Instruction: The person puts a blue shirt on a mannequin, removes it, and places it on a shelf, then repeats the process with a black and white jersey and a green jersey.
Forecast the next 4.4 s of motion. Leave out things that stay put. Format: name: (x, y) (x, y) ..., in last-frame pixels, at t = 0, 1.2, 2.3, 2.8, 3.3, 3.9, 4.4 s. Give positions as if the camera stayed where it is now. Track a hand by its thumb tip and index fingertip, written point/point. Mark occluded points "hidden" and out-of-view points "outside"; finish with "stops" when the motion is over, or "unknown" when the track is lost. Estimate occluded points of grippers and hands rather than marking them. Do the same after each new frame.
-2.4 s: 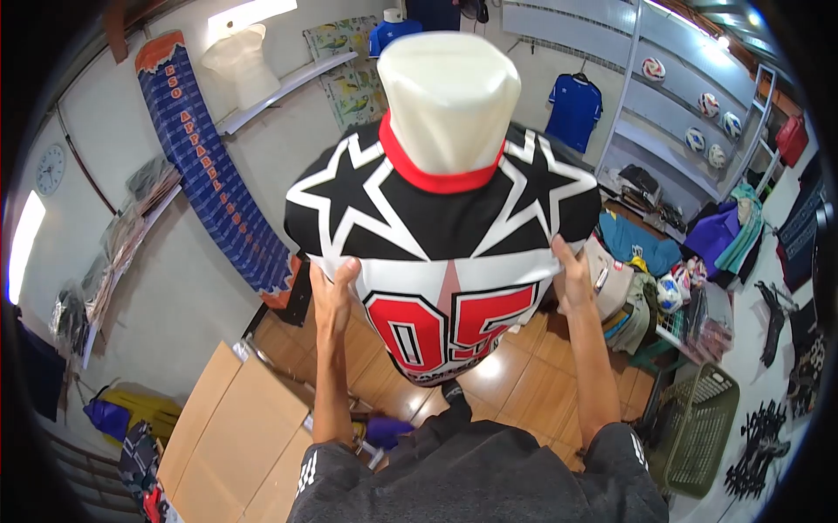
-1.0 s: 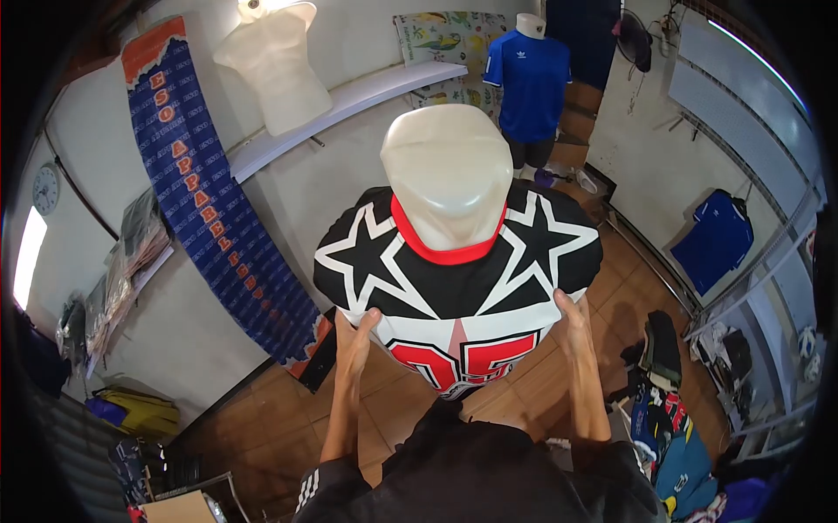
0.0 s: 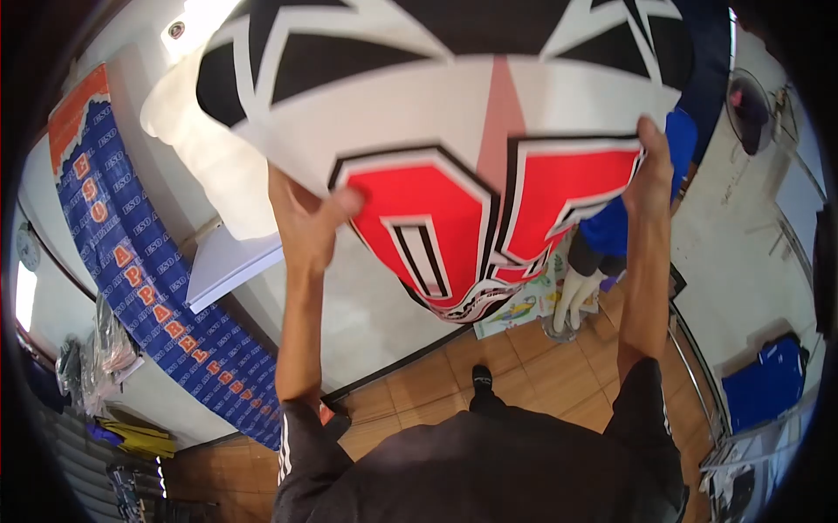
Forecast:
mannequin torso wearing black and white 05 jersey: (465, 137) (422, 66) (430, 66) (410, 61) stops
bare white mannequin torso: (216, 150) (216, 150) (216, 150) (216, 150) (216, 150) (216, 150) (187, 157)
left hand: (360, 192)/(307, 125) (396, 28)/(370, 28) (426, 133)/(395, 116) (426, 273)/(414, 276) (257, 264)/(251, 264) (149, 156)/(167, 150) (133, 143)/(147, 134)
right hand: (638, 119)/(622, 88) (476, 11)/(469, 9) (487, 110)/(496, 99) (448, 273)/(438, 269) (369, 225)/(353, 222) (257, 82)/(277, 77) (218, 81)/(238, 68)

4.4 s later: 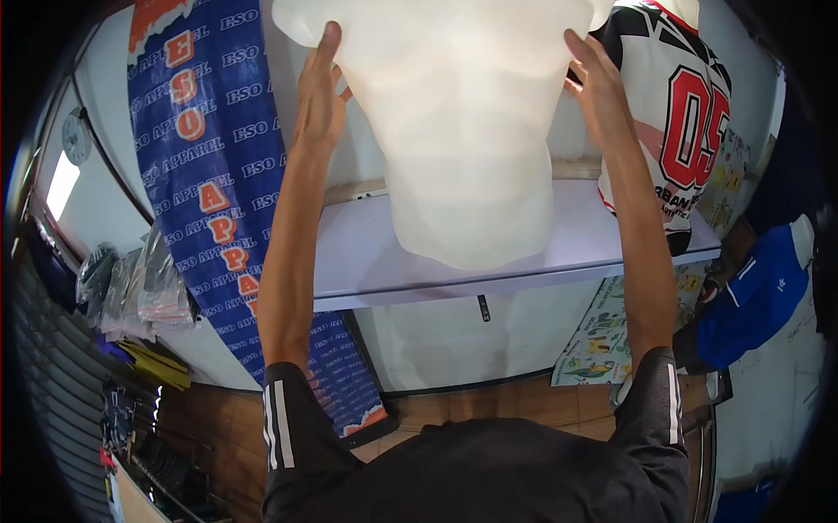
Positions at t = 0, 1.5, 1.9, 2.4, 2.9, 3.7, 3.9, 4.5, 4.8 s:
bare white mannequin torso: (458, 118) outside hidden hidden hidden hidden hidden hidden hidden
right hand: (576, 39)/(562, 30) outside unknown

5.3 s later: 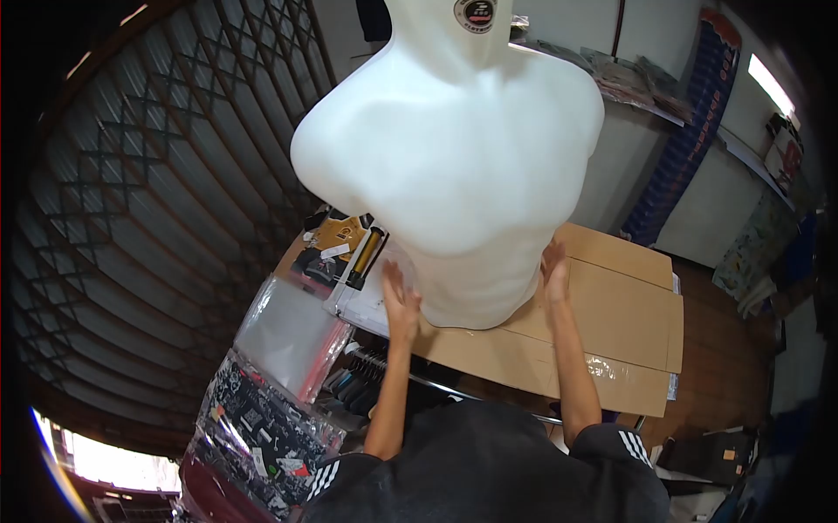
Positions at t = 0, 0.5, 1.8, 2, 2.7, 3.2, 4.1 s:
bare white mannequin torso: (458, 177) (465, 171) (482, 176) stops
left hand: (425, 292)/(381, 260) (475, 311)/(414, 263) (573, 455)/(577, 440) (572, 502)/(580, 484) outside/(621, 515) outside/(666, 522) (698, 485)/(694, 488)
right hand: (566, 242)/(548, 230) (546, 264)/(542, 255) (577, 472)/(576, 473) (576, 522)/outside outside outside outside

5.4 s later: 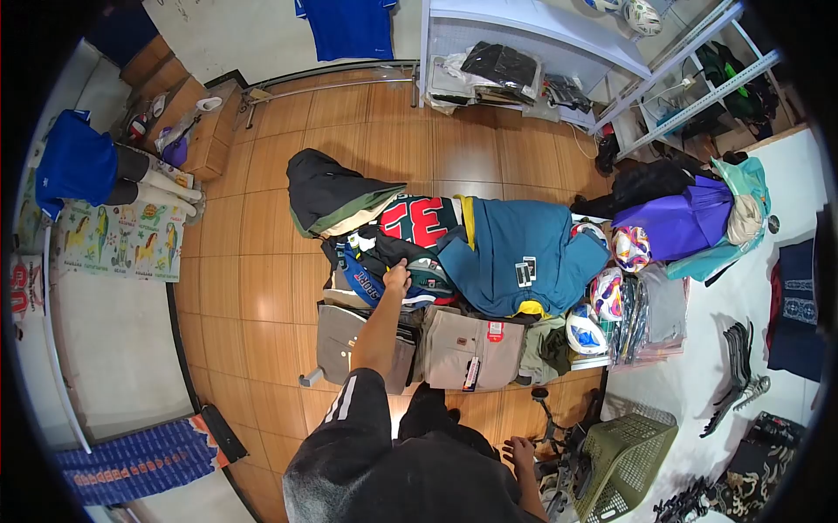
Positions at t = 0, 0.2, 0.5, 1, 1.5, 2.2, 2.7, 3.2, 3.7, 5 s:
dark green 33 jersey: (416, 229) (414, 231) (412, 243) (419, 281) (461, 464) outside outside outside outside outside
left hand: (405, 258)/(407, 265) (398, 265)/(400, 277) (409, 305)/(405, 316) (424, 354)/(422, 359) (449, 498)/(448, 485) outside outside outside outside outside
right hand: (514, 437)/(511, 438) (513, 433)/(510, 434) (511, 425)/(508, 426) (511, 419)/(509, 417) (522, 422)/(520, 414) outside outside outside outside outside

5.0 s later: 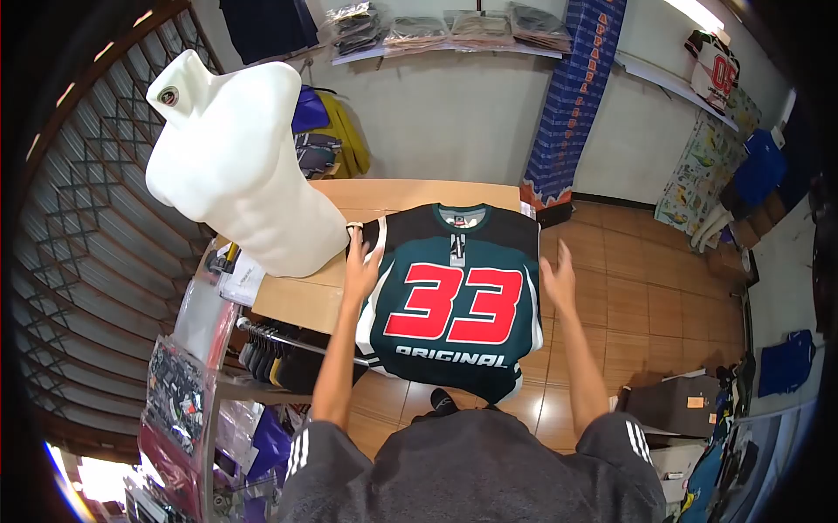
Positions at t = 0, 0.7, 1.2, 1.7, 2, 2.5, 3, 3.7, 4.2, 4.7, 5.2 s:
dark green 33 jersey: (452, 298) (449, 305) (452, 312) (455, 304) (453, 285) (450, 281) (447, 278) (442, 277) (445, 275) (452, 286) (456, 328)
left hand: (377, 249)/(354, 231) (390, 378)/(370, 365) (377, 391)/(375, 391) (333, 291)/(342, 287) (415, 292)/(400, 266) (421, 259)/(413, 236) (420, 244)/(418, 229) (418, 250)/(419, 246) (431, 251)/(426, 236) (449, 251)/(446, 242) (374, 261)/(377, 251)
right hand: (545, 262)/(563, 244) (506, 405)/(509, 402) (526, 409)/(522, 408) (572, 290)/(558, 288) (499, 292)/(511, 273) (469, 307)/(486, 282) (527, 256)/(530, 255) (458, 261)/(457, 237) (444, 304)/(448, 297) (451, 352)/(456, 346) (523, 440)/(530, 434)

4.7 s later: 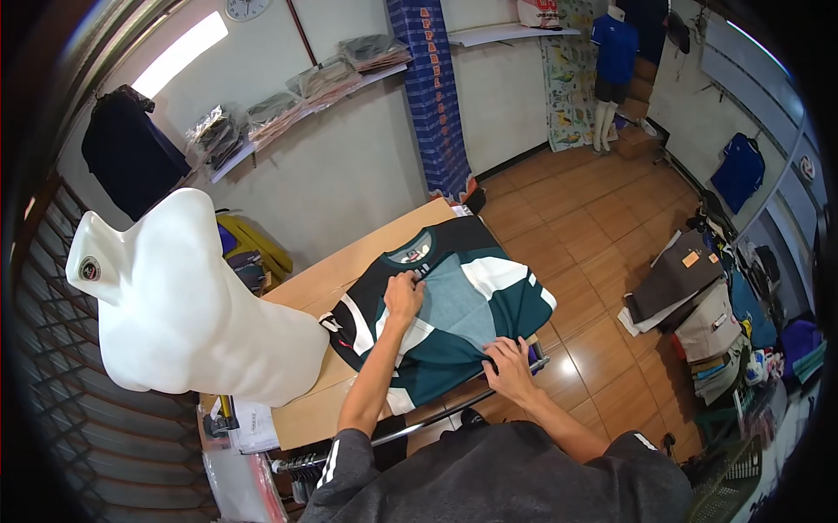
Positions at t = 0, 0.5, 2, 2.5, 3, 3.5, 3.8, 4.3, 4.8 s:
dark green 33 jersey: (448, 311) (485, 337) outside outside outside (255, 490) (222, 440) (177, 395) (135, 341)
left hand: (423, 285)/(416, 279) (375, 332)/(372, 321) outside outside outside/(274, 522) (201, 475)/(193, 453) (202, 472)/(174, 414) (145, 405)/(114, 356) (91, 343)/(78, 311)
right hand: (488, 364)/(488, 355) (599, 381)/(601, 373) outside outside outside (243, 469)/(241, 438) (178, 398)/(180, 368) (146, 352)/(147, 303) (107, 271)/(101, 244)

